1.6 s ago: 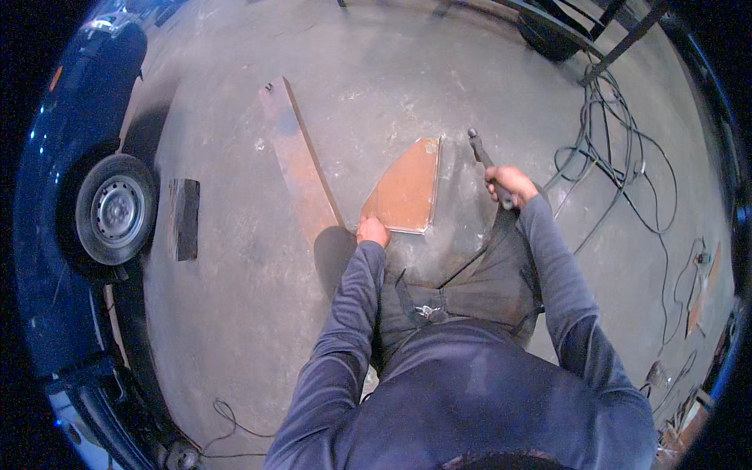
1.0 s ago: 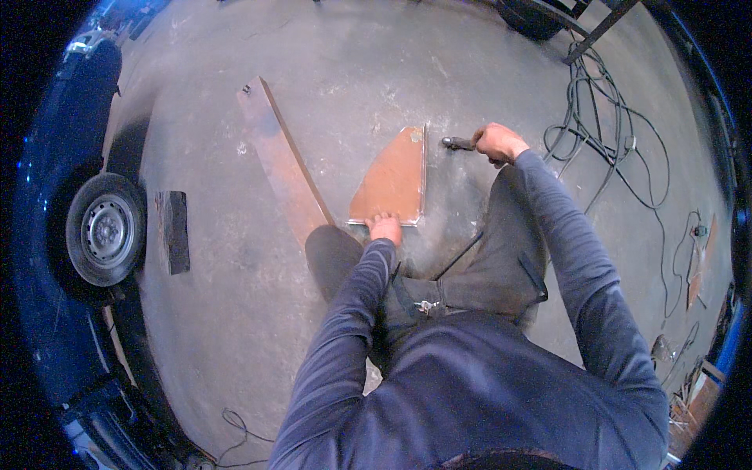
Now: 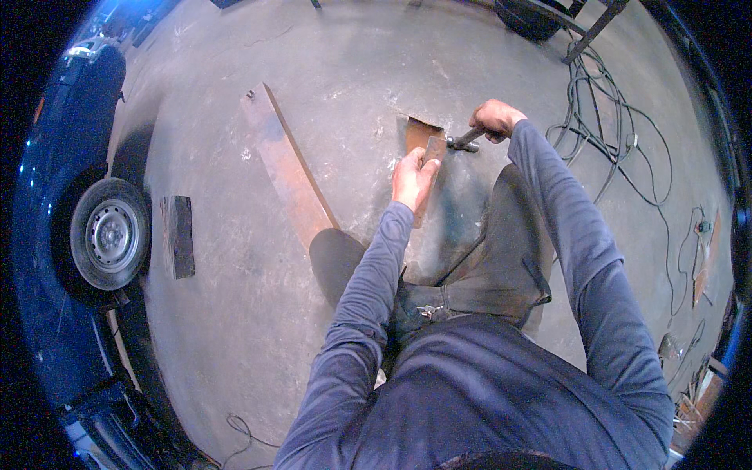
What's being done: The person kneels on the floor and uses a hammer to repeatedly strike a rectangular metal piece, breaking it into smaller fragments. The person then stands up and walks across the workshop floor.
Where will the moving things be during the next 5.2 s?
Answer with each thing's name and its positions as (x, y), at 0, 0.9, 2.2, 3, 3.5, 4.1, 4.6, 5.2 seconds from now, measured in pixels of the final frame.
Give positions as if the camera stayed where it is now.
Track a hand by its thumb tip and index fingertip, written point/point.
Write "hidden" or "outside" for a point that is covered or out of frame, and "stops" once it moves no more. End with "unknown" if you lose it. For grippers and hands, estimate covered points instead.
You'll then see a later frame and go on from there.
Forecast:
rusty triangular metal plate with folded edges: (425, 153) (418, 159) (395, 178) (396, 181) (396, 175) (396, 165) (409, 161) (402, 165)
ball-peen hammer: (471, 135) (469, 135) (471, 136) (472, 138) (474, 137) (482, 136) (501, 140) (500, 137)
left hand: (435, 163)/(429, 157) (425, 157)/(417, 165) (395, 203)/(388, 197) (376, 205)/(370, 203) (389, 200)/(376, 197) (377, 196)/(363, 183) (369, 198)/(360, 188) (368, 192)/(358, 184)
right hand: (481, 128)/(484, 130) (486, 133)/(480, 128) (487, 129)/(479, 129) (488, 135)/(484, 133) (482, 132)/(478, 133) (498, 126)/(494, 129) (522, 147)/(522, 154) (523, 200)/(514, 176)

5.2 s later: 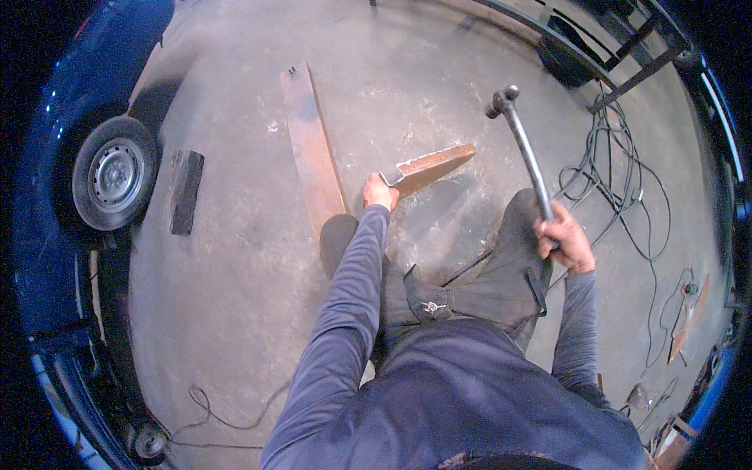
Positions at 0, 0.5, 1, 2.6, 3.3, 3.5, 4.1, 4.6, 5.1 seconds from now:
rusty triangular metal plate with folded edges: (427, 170) (421, 173) (423, 177) (425, 177) (417, 170) (423, 173) (426, 182) (421, 187) (394, 167)
ball-peen hammer: (529, 161) (450, 200) (451, 201) (486, 168) (560, 99) (469, 186) (476, 201) (476, 222) (469, 219)
left hand: (389, 189)/(380, 179) (392, 192)/(379, 179) (398, 191)/(375, 153) (404, 203)/(388, 196) (397, 201)/(383, 196) (401, 199)/(387, 192) (402, 205)/(388, 195) (410, 201)/(389, 188) (387, 132)/(382, 126)
right hand: (539, 220)/(532, 199) (455, 226)/(459, 210) (454, 228)/(459, 214) (511, 143)/(517, 136) (522, 116)/(528, 116) (470, 190)/(475, 184) (473, 213)/(475, 213) (468, 224)/(468, 227) (459, 220)/(459, 222)

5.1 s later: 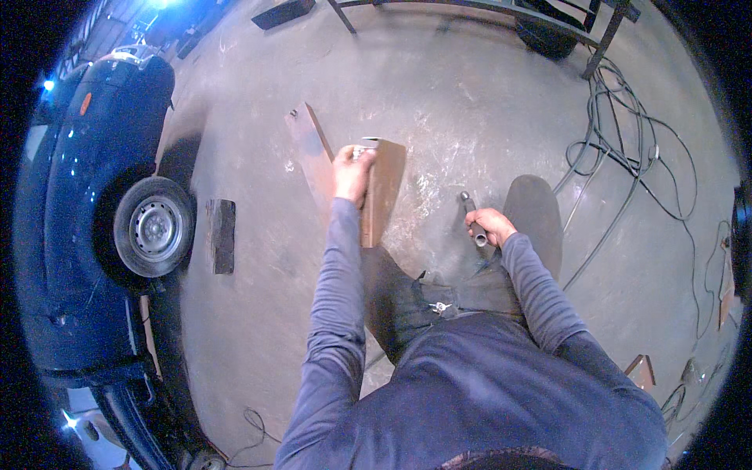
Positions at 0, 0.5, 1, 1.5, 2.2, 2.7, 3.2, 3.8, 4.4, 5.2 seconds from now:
rusty triangular metal plate with folded edges: (382, 186) (302, 207) (307, 220) (320, 220) (335, 219) (332, 221) (332, 221) (332, 221) (332, 221) (338, 215)
ball-peen hammer: (474, 219) (470, 221) (474, 219) (474, 218) (471, 224) (468, 230) (473, 221) (478, 214) (448, 212) (446, 201)
left hand: (371, 156)/(367, 151) (285, 172)/(291, 171) (280, 192)/(286, 189) (286, 187)/(293, 191) (330, 221)/(327, 219) (351, 267)/(346, 268) (363, 281)/(360, 281) (378, 271)/(359, 273) (383, 278)/(368, 279) (378, 221)/(358, 202)
right hand: (464, 221)/(465, 224) (466, 222)/(467, 224) (469, 222)/(470, 223) (470, 221)/(471, 223) (469, 226)/(471, 230) (464, 236)/(467, 236) (469, 223)/(471, 226) (499, 211)/(492, 197) (455, 197)/(456, 191) (450, 182)/(449, 179)

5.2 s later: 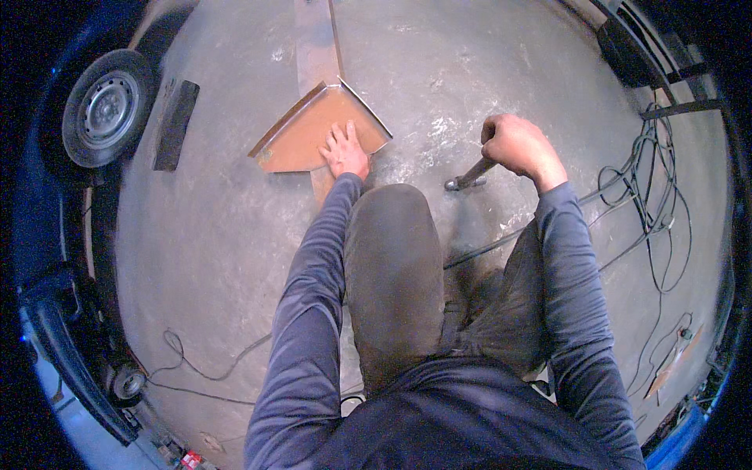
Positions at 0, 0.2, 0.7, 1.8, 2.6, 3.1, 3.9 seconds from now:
rusty triangular metal plate with folded edges: (317, 132) (316, 133) (272, 159) (308, 217) (327, 224) (337, 250) (296, 185)
left hand: (364, 153)/(348, 122) (353, 154)/(344, 124) (233, 149)/(231, 138) (374, 202)/(339, 176) (319, 226)/(319, 213) (324, 256)/(329, 240) (284, 215)/(299, 189)

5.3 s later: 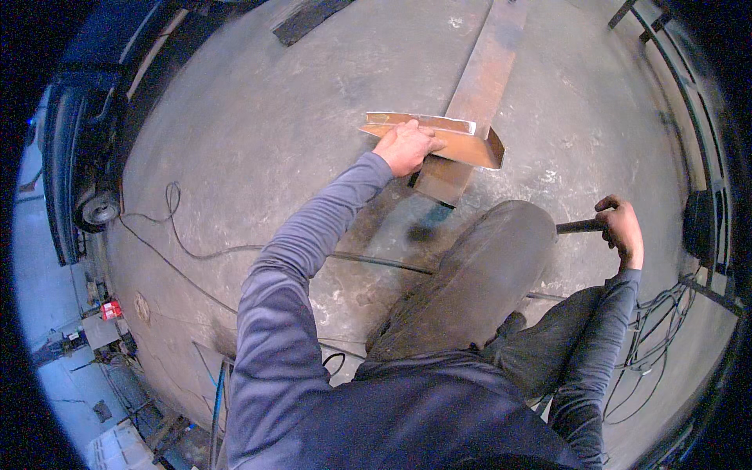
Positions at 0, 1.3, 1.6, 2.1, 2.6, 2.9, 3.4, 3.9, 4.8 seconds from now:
rusty triangular metal plate with folded edges: (441, 139) (443, 174) (433, 170) (440, 152) (443, 148) (443, 146) (577, 90) stops
ball-peen hammer: (578, 227) (576, 229) (579, 227) (576, 229) (584, 228) (579, 219) (576, 227) (568, 249) (507, 291)
left hand: (419, 150)/(443, 142) (436, 143)/(431, 139) (454, 163)/(439, 128) (463, 189)/(462, 146) (450, 188)/(458, 149) (446, 177)/(451, 145) (467, 246)/(468, 217) (615, 172)/(608, 159) (567, 88)/(562, 86)
right hand: (603, 216)/(600, 211) (596, 222)/(593, 214) (599, 219)/(596, 212) (599, 225)/(597, 216) (608, 231)/(605, 228) (604, 216)/(596, 222) (589, 227)/(583, 237) (566, 276)/(561, 286) (492, 291)/(486, 292)

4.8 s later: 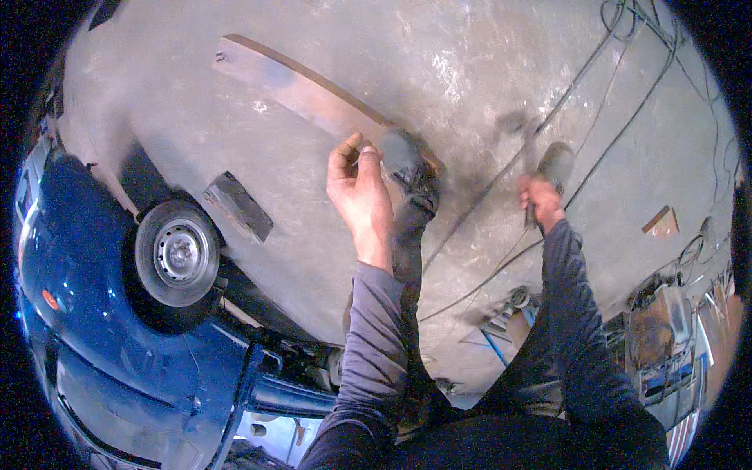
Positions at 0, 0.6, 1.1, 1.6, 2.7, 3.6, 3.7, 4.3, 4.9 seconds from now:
ball-peen hammer: (530, 162) (544, 134) (527, 143) (521, 151) (534, 140) (409, 183) (415, 181) (423, 148) (445, 186)
left hand: (368, 148)/(362, 137) (351, 158)/(345, 146) (348, 162)/(346, 150) (335, 158)/(333, 146) (312, 178)/(307, 166) (285, 185)/(281, 170) (285, 180)/(280, 165) (285, 184)/(283, 171) (289, 198)/(285, 184)
right hand: (522, 177)/(520, 182) (522, 155)/(521, 156) (511, 163)/(511, 167) (511, 168)/(508, 173) (523, 158)/(519, 162) (420, 185)/(416, 188) (406, 202)/(402, 203) (418, 171)/(418, 172) (443, 203)/(442, 208)

